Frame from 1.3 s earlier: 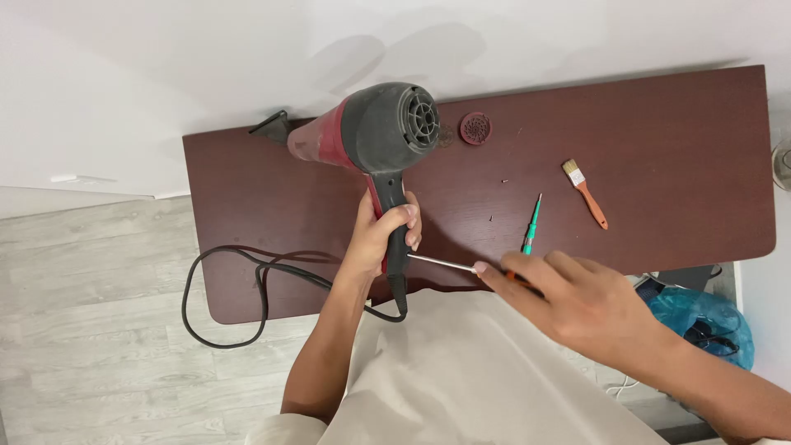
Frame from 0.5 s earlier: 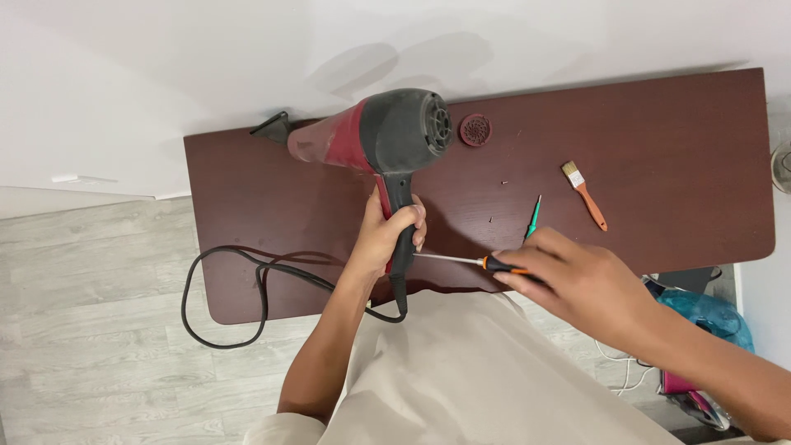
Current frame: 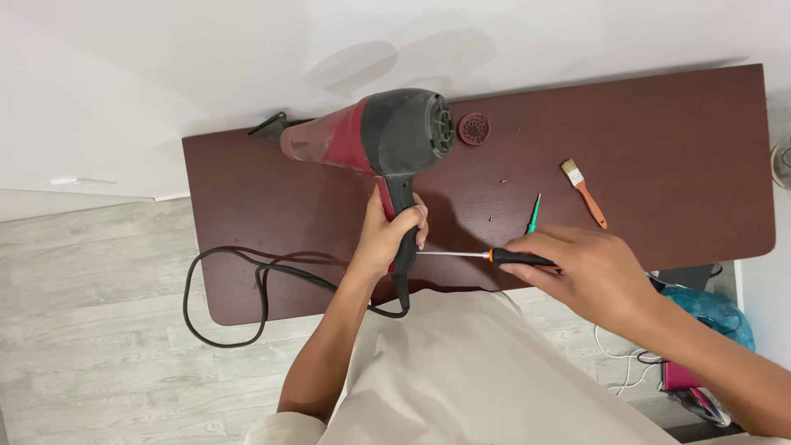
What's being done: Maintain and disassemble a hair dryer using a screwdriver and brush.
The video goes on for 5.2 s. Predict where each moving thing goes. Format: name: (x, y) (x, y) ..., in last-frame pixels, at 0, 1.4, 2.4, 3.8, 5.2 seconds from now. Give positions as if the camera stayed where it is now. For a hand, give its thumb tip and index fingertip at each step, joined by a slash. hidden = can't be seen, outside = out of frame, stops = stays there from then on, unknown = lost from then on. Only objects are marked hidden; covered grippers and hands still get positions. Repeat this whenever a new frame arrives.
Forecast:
red and black hair dryer: (377, 142) (372, 137) (375, 137) (384, 137) (397, 154)
black and orange screwdriver: (488, 256) (481, 273) (475, 269) (491, 255) (471, 254)
left hand: (425, 212)/(414, 195) (405, 210)/(399, 194) (417, 212)/(399, 209) (428, 212)/(421, 183) (432, 217)/(424, 194)
right hand: (516, 265)/(507, 256) (505, 290)/(511, 272) (528, 263)/(490, 260) (502, 260)/(504, 249) (487, 256)/(478, 254)

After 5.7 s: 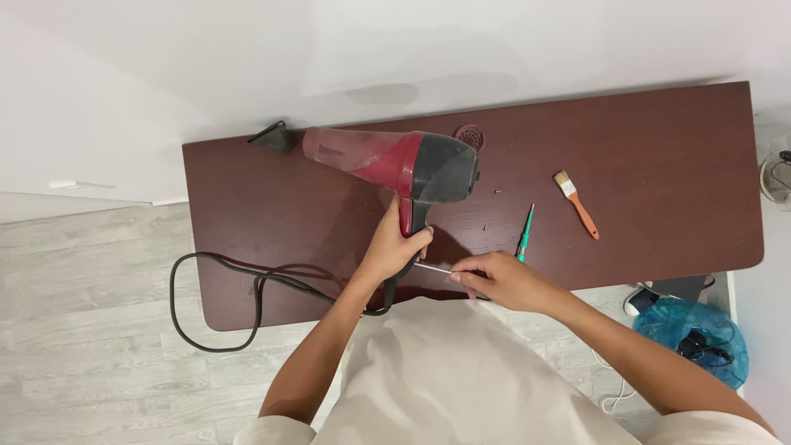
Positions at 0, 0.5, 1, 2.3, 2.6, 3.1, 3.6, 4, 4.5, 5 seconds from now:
red and black hair dryer: (405, 171) (391, 169) (381, 171) (402, 175) (400, 175) (407, 177) (399, 176) stops
black and orange screwdriver: (455, 274) (523, 189) (516, 185) (432, 239) (437, 242) (438, 248) (466, 248) (483, 235) (479, 234) (471, 227)
small dark screw: (497, 192) (498, 191) (492, 186) hidden hidden hidden hidden (409, 212) stops
left hand: (429, 233)/(422, 206) (417, 230)/(411, 211) (409, 229)/(405, 211) (429, 234)/(422, 221) (423, 226)/(421, 220) (423, 222)/(427, 217) (402, 204)/(419, 221) (409, 208)/(418, 220) stops
right hand: (461, 279)/(456, 290) (501, 198)/(503, 187) (493, 190)/(495, 183) (434, 230)/(416, 217) (442, 237)/(414, 217) (445, 245)/(416, 217) (472, 272)/(458, 248) (492, 248)/(474, 231) (487, 245)/(473, 232) (496, 241)/(477, 230)

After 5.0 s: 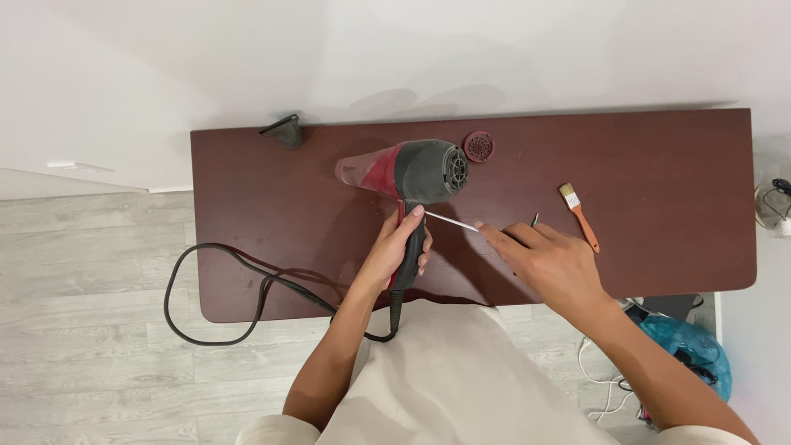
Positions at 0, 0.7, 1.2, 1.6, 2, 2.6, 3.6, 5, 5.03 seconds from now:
black and orange screwdriver: (480, 230) (479, 226) (484, 231) (496, 231) (494, 232) (491, 236) (492, 234) (497, 231) (498, 230)
left hand: (423, 207)/(424, 221) (430, 217)/(426, 224) (437, 216)/(427, 221) (439, 219)/(426, 222) (440, 218)/(423, 223) (444, 223)/(423, 222) (439, 232)/(420, 220) (438, 235)/(415, 203) (438, 235)/(415, 203)
right hand: (504, 245)/(486, 233) (511, 238)/(484, 223) (505, 242)/(487, 230) (509, 244)/(510, 227) (507, 251)/(506, 224) (507, 243)/(496, 251) (502, 228)/(507, 253) (507, 250)/(510, 227) (508, 247)/(512, 228)

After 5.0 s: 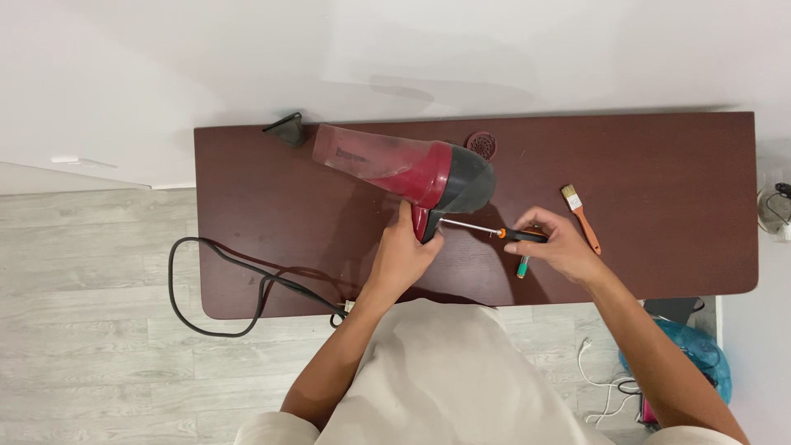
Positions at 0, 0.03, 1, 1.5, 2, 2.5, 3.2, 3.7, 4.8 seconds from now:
black and orange screwdriver: (499, 232) (500, 231) (492, 227) (486, 234) (486, 229) (468, 228) (466, 233) (469, 226) (530, 214)
left hand: (440, 235)/(418, 203) (441, 235)/(418, 203) (432, 226)/(422, 212) (429, 229)/(422, 213) (429, 229)/(421, 215) (422, 228)/(416, 212) (420, 229)/(418, 212) (425, 226)/(421, 212) (430, 220)/(409, 203)
right hand: (509, 251)/(513, 228) (510, 248)/(514, 230) (507, 258)/(515, 225) (499, 267)/(507, 226) (492, 257)/(499, 221) (474, 245)/(477, 220) (469, 226)/(467, 242) (471, 222)/(464, 224) (505, 218)/(507, 211)

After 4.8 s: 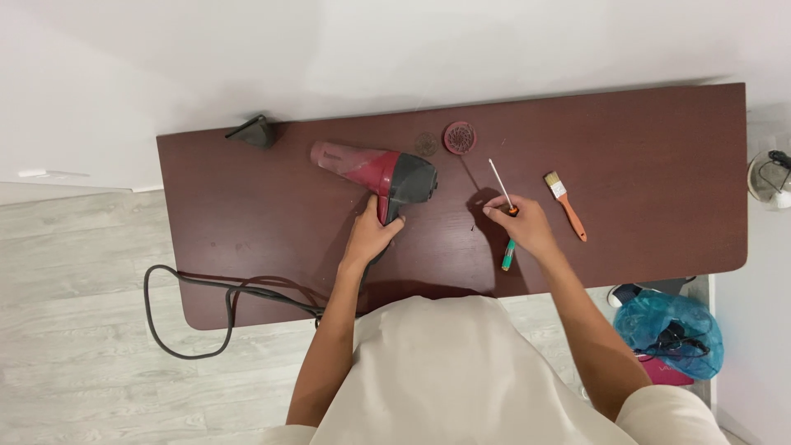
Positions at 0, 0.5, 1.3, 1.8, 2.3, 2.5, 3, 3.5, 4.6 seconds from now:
black and orange screwdriver: (510, 206) (491, 228) (450, 247) (453, 248) (452, 249) (452, 249) (453, 244) (456, 243) (447, 230)
small dark screw: (472, 229) (471, 227) (404, 213) (406, 210) (406, 209) (407, 207) (407, 210) (408, 208) (400, 208)
left hand: (407, 220)/(386, 202) (398, 214)/(371, 194) (396, 204)/(403, 196) (403, 209)/(410, 203) (404, 208)/(410, 202) (404, 206)/(410, 201) (405, 210)/(411, 203) (426, 229)/(424, 219) (412, 216)/(382, 199)
right hand: (485, 212)/(487, 204) (472, 231)/(474, 224) (459, 252)/(445, 240) (458, 252)/(448, 238) (457, 253)/(445, 241) (455, 271)/(454, 241) (457, 257)/(461, 241) (462, 256)/(463, 245) (455, 243)/(456, 231)

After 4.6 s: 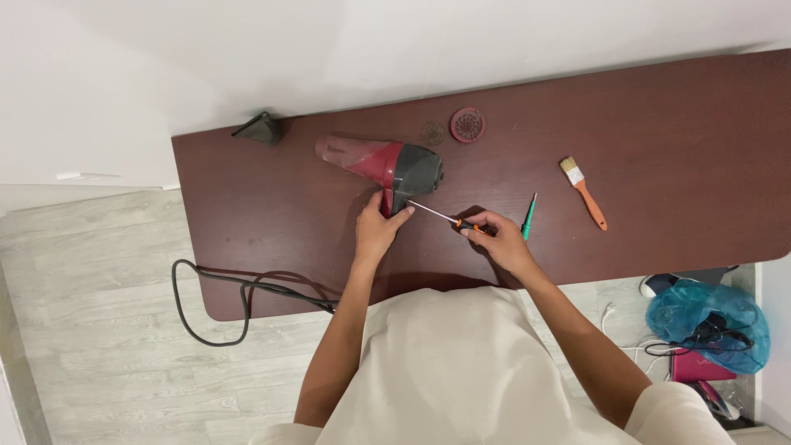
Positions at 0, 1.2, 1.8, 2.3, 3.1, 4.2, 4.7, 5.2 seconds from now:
small dark screw: (407, 200) (411, 199) (389, 200) (397, 201) (401, 200) (403, 202) stops
left hand: (416, 208)/(388, 191) (423, 204)/(407, 196) (407, 209)/(406, 192) (413, 208)/(407, 193) (409, 203)/(403, 195) (407, 206)/(394, 200) (407, 211)/(401, 209) (407, 216)/(402, 210)
right hand: (463, 235)/(466, 222) (487, 237)/(482, 210) (468, 242)/(460, 244) (472, 236)/(466, 240) (470, 238)/(465, 218) (479, 224)/(477, 217) (476, 241)/(470, 221) (481, 243)/(472, 223)

